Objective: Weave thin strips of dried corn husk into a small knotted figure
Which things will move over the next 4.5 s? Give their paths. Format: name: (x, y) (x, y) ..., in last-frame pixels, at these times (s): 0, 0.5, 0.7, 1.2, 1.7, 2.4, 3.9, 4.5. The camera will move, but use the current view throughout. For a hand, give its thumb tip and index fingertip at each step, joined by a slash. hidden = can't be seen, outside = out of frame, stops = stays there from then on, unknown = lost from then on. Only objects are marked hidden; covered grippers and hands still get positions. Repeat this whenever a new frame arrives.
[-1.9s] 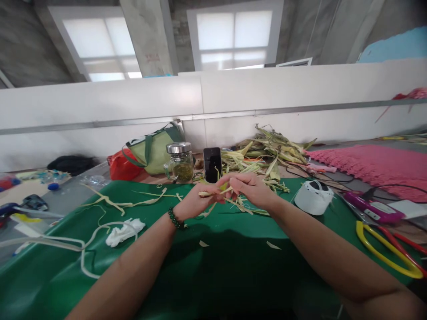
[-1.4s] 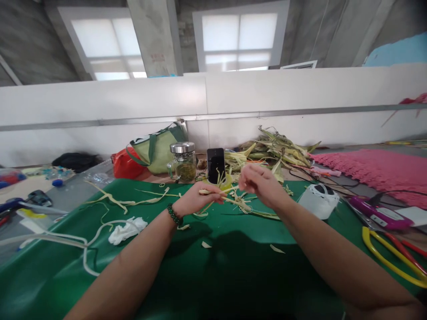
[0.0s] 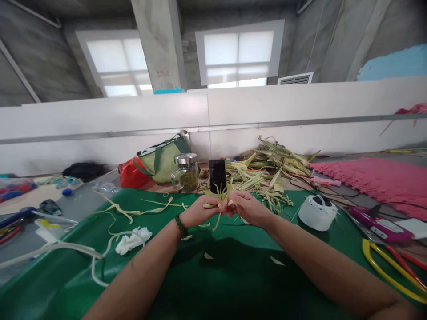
knotted corn husk strips: (221, 206) (222, 208) (221, 199) (223, 211) (225, 208) (222, 198) (220, 196) (220, 200)
left hand: (228, 208)/(224, 216) (226, 211)/(226, 216) (225, 202)/(224, 205) (226, 210)/(228, 218) (230, 207)/(229, 219) (225, 192)/(227, 198) (224, 194)/(225, 199) (226, 201)/(224, 206)
right hand: (229, 193)/(228, 208) (225, 200)/(239, 214) (233, 191)/(234, 214) (225, 204)/(238, 219) (231, 189)/(238, 210) (226, 199)/(233, 213) (231, 197)/(230, 200) (238, 190)/(238, 191)

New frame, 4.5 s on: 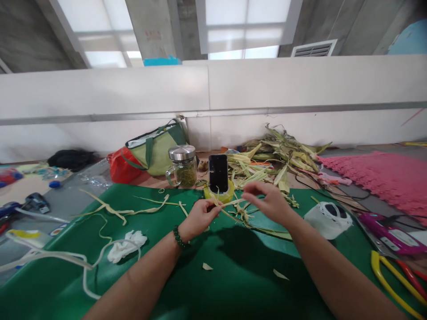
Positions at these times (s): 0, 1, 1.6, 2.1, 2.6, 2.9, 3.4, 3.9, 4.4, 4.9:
knotted corn husk strips: (221, 206) (223, 211) (228, 211) (225, 213) (226, 215) (227, 211) (225, 212) (225, 209) (220, 207) (221, 208)
left hand: (228, 209)/(225, 213) (225, 212)/(231, 201) (233, 215)/(228, 207) (234, 214)/(230, 212) (235, 222)/(231, 219) (232, 216)/(237, 210) (231, 215)/(230, 216) (231, 210)/(231, 214) (224, 206)/(226, 214) (226, 206)/(225, 210)
right hand: (242, 197)/(242, 197) (230, 213)/(220, 211) (231, 208)/(231, 214) (230, 209)/(231, 217) (229, 214)/(232, 217) (230, 208)/(232, 210) (229, 212)/(230, 210) (232, 205)/(240, 218) (227, 219)/(240, 233) (229, 215)/(240, 228)

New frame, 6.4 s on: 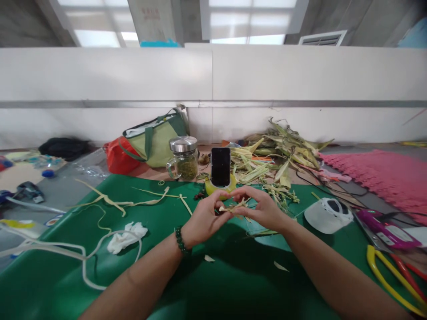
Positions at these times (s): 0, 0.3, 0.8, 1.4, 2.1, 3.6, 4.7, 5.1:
knotted corn husk strips: (228, 209) (232, 208) (237, 215) (231, 206) (232, 204) (237, 218) (235, 215) (233, 215)
left hand: (235, 213)/(233, 198) (242, 219)/(241, 206) (241, 220)/(241, 225) (240, 210)/(234, 203) (235, 209)/(239, 201) (236, 224)/(237, 185) (242, 220)/(245, 212) unknown
right hand: (233, 208)/(232, 200) (234, 200)/(237, 204) (230, 211)/(229, 209) (233, 206)/(233, 210) (234, 201)/(234, 204) (242, 216)/(240, 214) (240, 214)/(236, 217) (235, 215)/(234, 217)

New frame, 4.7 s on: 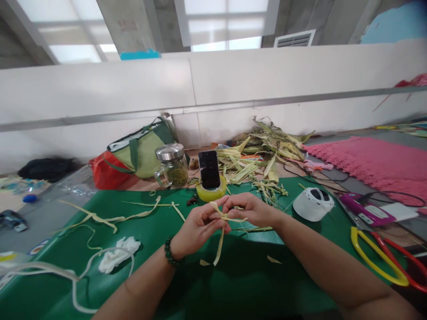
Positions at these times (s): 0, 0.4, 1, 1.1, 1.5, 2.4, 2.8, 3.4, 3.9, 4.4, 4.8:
knotted corn husk strips: (223, 217) (221, 217) (220, 209) (221, 208) (218, 208) (218, 207) (219, 207) (219, 206) (219, 205) (215, 202) (215, 203)
right hand: (227, 215)/(225, 218) (222, 217)/(223, 218) (225, 197)/(228, 200) (227, 196)/(227, 195) (223, 216)/(217, 218) (222, 208)/(223, 211) (222, 207)/(226, 214) (222, 205)/(230, 205) (223, 204)/(231, 202) (216, 218)/(211, 219) (214, 216)/(207, 216)

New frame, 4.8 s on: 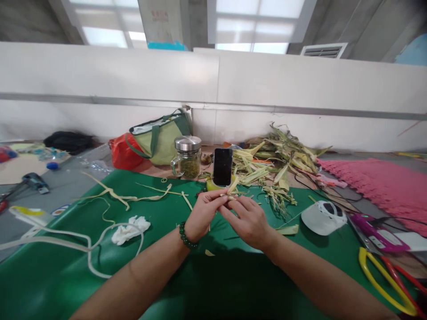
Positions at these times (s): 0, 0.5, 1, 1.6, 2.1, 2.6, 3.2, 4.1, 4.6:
right hand: (226, 209)/(219, 208) (233, 196)/(233, 201) (236, 196)/(238, 201) (235, 206)/(234, 202) (233, 202)/(234, 201) (234, 202)/(232, 204) (241, 195)/(241, 196) (233, 208)/(225, 206) (233, 210)/(226, 205)

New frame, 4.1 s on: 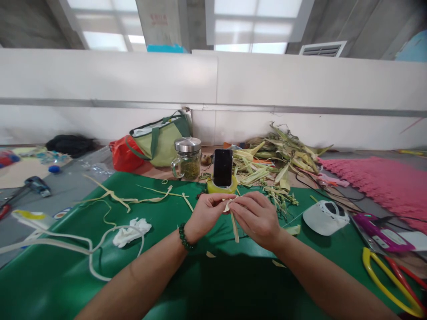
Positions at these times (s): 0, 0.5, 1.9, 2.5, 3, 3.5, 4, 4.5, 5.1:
left hand: (238, 201)/(240, 199) (237, 202)/(241, 199) (233, 201)/(238, 198) (233, 199)/(237, 196) (232, 197)/(234, 194) (236, 203)/(240, 203) (235, 205)/(237, 205) (232, 200)/(232, 198) (234, 205)/(235, 206)
right hand: (234, 209)/(226, 207) (234, 211)/(227, 207) (235, 211)/(229, 211) (235, 212)/(228, 212) (250, 201)/(244, 196) (239, 200)/(240, 205) (232, 207)/(233, 213) (228, 214)/(229, 224) (243, 204)/(251, 205)

